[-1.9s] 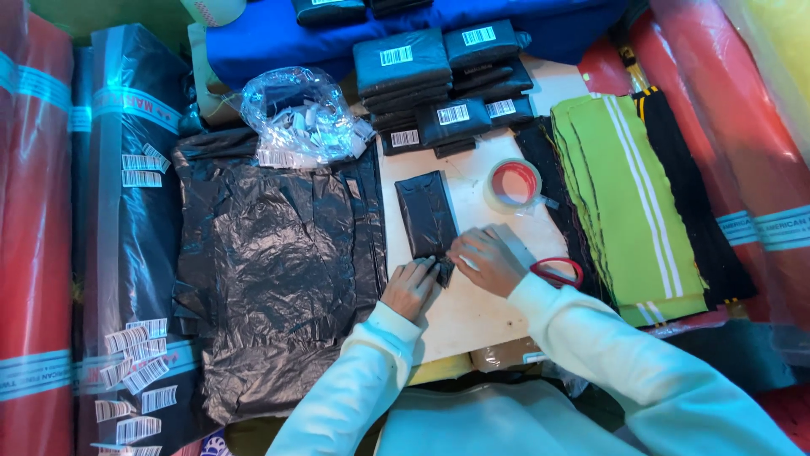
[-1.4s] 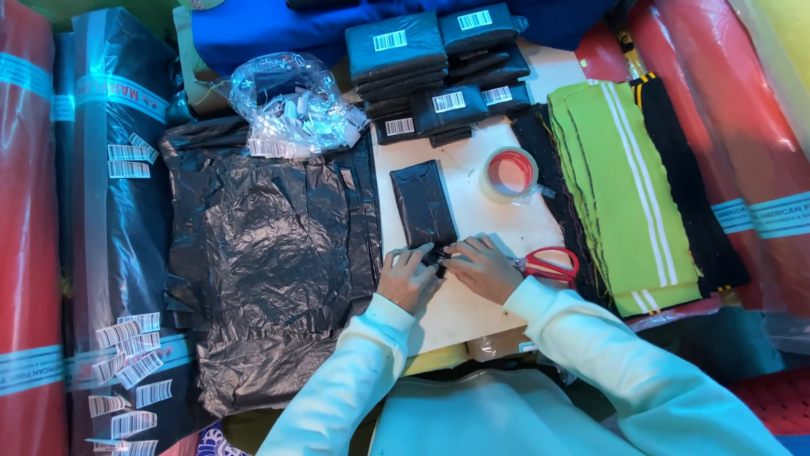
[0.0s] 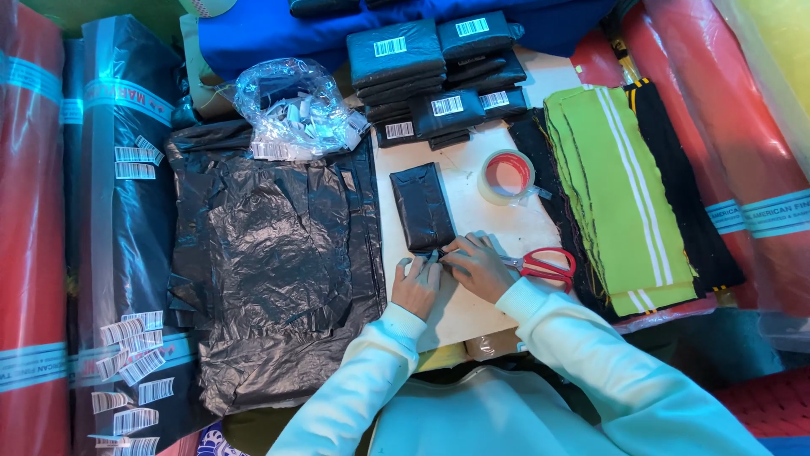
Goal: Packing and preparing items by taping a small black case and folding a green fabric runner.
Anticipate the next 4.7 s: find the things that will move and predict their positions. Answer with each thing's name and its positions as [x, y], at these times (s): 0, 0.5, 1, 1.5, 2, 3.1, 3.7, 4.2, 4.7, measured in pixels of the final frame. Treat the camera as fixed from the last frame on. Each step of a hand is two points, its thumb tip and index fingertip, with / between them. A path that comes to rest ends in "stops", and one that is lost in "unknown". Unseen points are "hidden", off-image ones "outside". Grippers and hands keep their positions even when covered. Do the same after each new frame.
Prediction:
left hand: [434, 267]/[433, 272] [436, 269]/[429, 269] [437, 269]/[431, 271] [432, 261]/[428, 265] [429, 262]/[418, 257] [432, 255]/[431, 252] [425, 228]/[419, 229] [425, 245]/[422, 244] [424, 235]/[422, 236]
right hand: [450, 263]/[449, 266] [443, 266]/[450, 266] [440, 270]/[445, 266] [440, 255]/[446, 259] [439, 256]/[446, 256] [442, 262]/[442, 255] [433, 231]/[436, 229] stops

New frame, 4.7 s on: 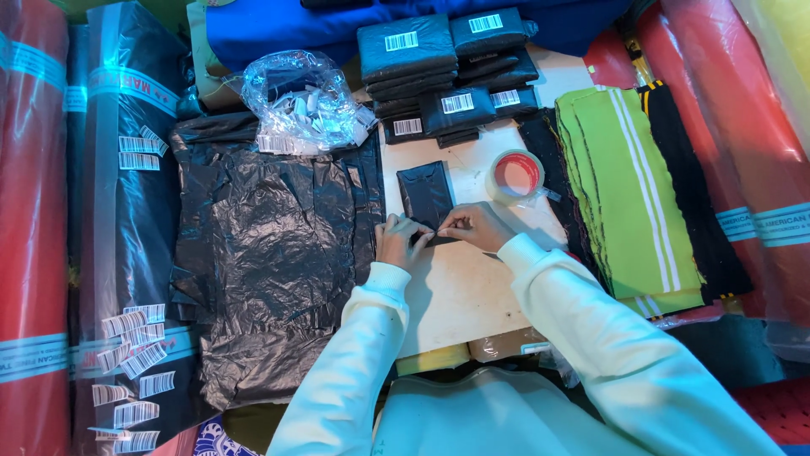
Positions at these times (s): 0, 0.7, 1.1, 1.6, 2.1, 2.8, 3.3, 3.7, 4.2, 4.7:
left hand: [430, 233]/[427, 234] [424, 222]/[422, 233] [425, 231]/[421, 233] [425, 230]/[421, 233] [422, 247]/[413, 241] [451, 265]/[447, 255] [426, 231]/[420, 234] [426, 228]/[420, 232] [430, 242]/[428, 242] [461, 265]/[446, 236]
right hand: [442, 235]/[442, 233] [445, 230]/[447, 230] [442, 216]/[444, 223] [439, 230]/[441, 224] [439, 233]/[441, 231] [436, 230]/[441, 231] [438, 229]/[440, 229] [443, 233]/[443, 230] [442, 228]/[444, 226] [427, 180]/[429, 172]

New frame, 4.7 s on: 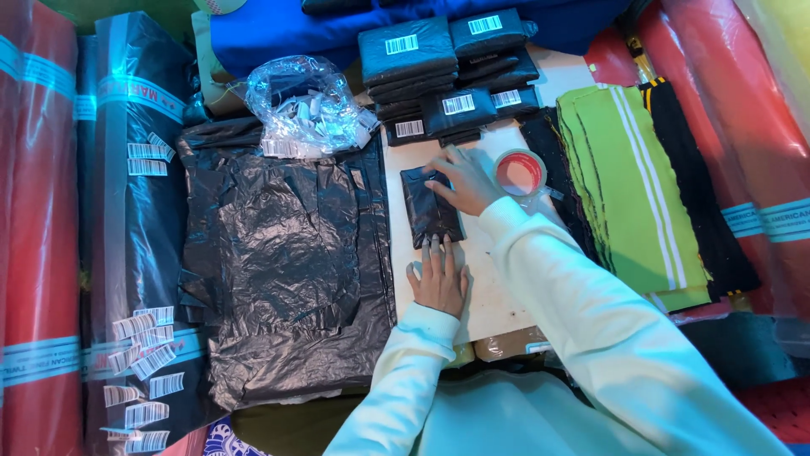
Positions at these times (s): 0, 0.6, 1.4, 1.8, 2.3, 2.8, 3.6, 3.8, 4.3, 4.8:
small black plastic-wrapped packet: [433, 206] [436, 225] stops
left hand: [463, 267]/[447, 238] [427, 297]/[422, 255] [426, 297]/[423, 255] [427, 297]/[423, 254] [426, 295]/[422, 254] [426, 291]/[424, 255] stops
right hand: [428, 183]/[430, 175] [439, 226]/[426, 202] [425, 255]/[404, 234] [427, 265]/[402, 235] [425, 273]/[394, 237] [419, 287]/[392, 227] [524, 207]/[523, 208] [519, 204]/[525, 213] [426, 243]/[425, 249] [424, 239]/[425, 248]

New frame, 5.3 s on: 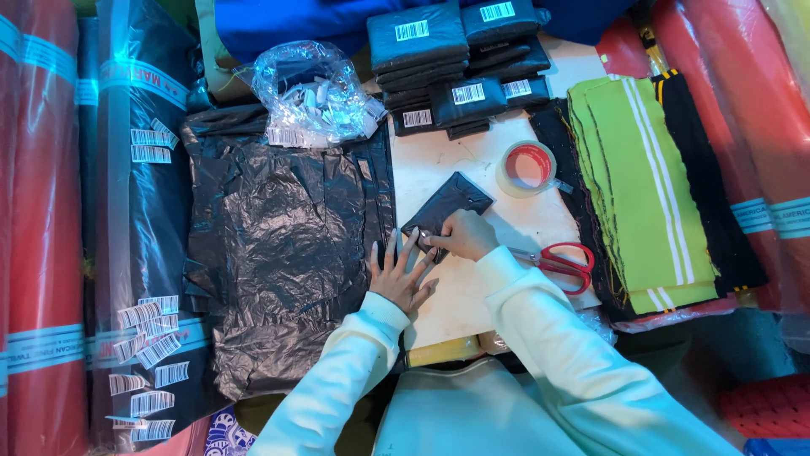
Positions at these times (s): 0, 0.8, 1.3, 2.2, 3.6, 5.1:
small black plastic-wrapped packet: [447, 217] [446, 215] [447, 214] [443, 216] [457, 239] [453, 242]
left hand: [434, 280]/[437, 249] [430, 279]/[437, 248] [430, 278]/[437, 249] [428, 272]/[430, 247] [456, 270]/[438, 218] [216, 278]/[217, 278]
right hand: [430, 236]/[445, 248] [431, 234]/[433, 240] [425, 222]/[423, 229] [458, 200]/[457, 206] [456, 255]/[458, 209] [468, 259]/[474, 211]

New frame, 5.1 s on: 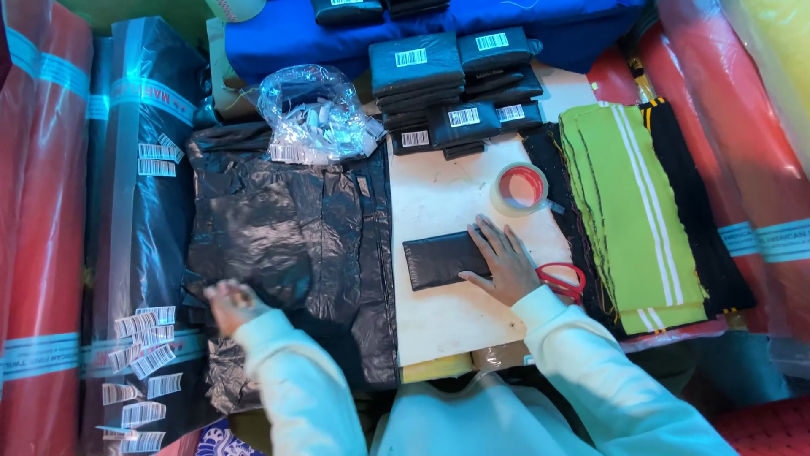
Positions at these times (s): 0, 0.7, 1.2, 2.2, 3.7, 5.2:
white barcode sticker: [156, 315] [160, 314] [177, 317] [452, 253] [446, 252] [445, 251]
left hand: [212, 288]/[213, 289] [171, 306]/[185, 306] [168, 314]/[178, 318] [423, 259]/[445, 269] [436, 281]/[398, 220] [434, 280]/[388, 220]
right hand: [460, 275]/[467, 227] [458, 272]/[464, 227] [458, 272]/[466, 226] [477, 244]/[472, 235] [448, 245]/[452, 245] [446, 243]/[451, 245]

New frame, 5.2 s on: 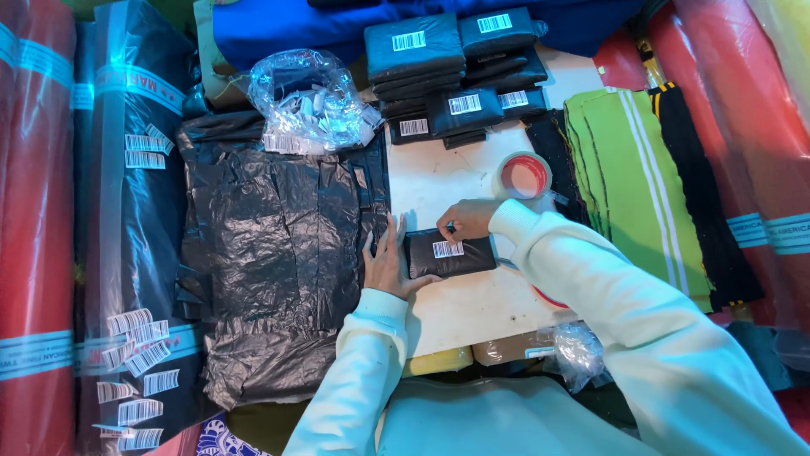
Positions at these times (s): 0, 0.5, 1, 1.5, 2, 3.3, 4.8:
small black plastic-wrapped packet: [449, 253] [449, 253] [449, 253] [449, 253] [449, 253] [446, 248] [437, 43]
white barcode sticker: [448, 248] [449, 248] [448, 248] [449, 249] [448, 250] [443, 249] [436, 39]
left hand: [437, 277]/[388, 216] [435, 277]/[389, 216] [437, 278]/[390, 217] [439, 278]/[389, 217] [438, 277]/[392, 218] [443, 273]/[436, 233] [435, 253]/[407, 226]
right hand: [449, 240]/[454, 241] [449, 242]/[454, 240] [447, 240]/[453, 240] [449, 241]/[455, 239] [460, 237]/[462, 216] [445, 268]/[450, 238] [471, 42]/[476, 35]

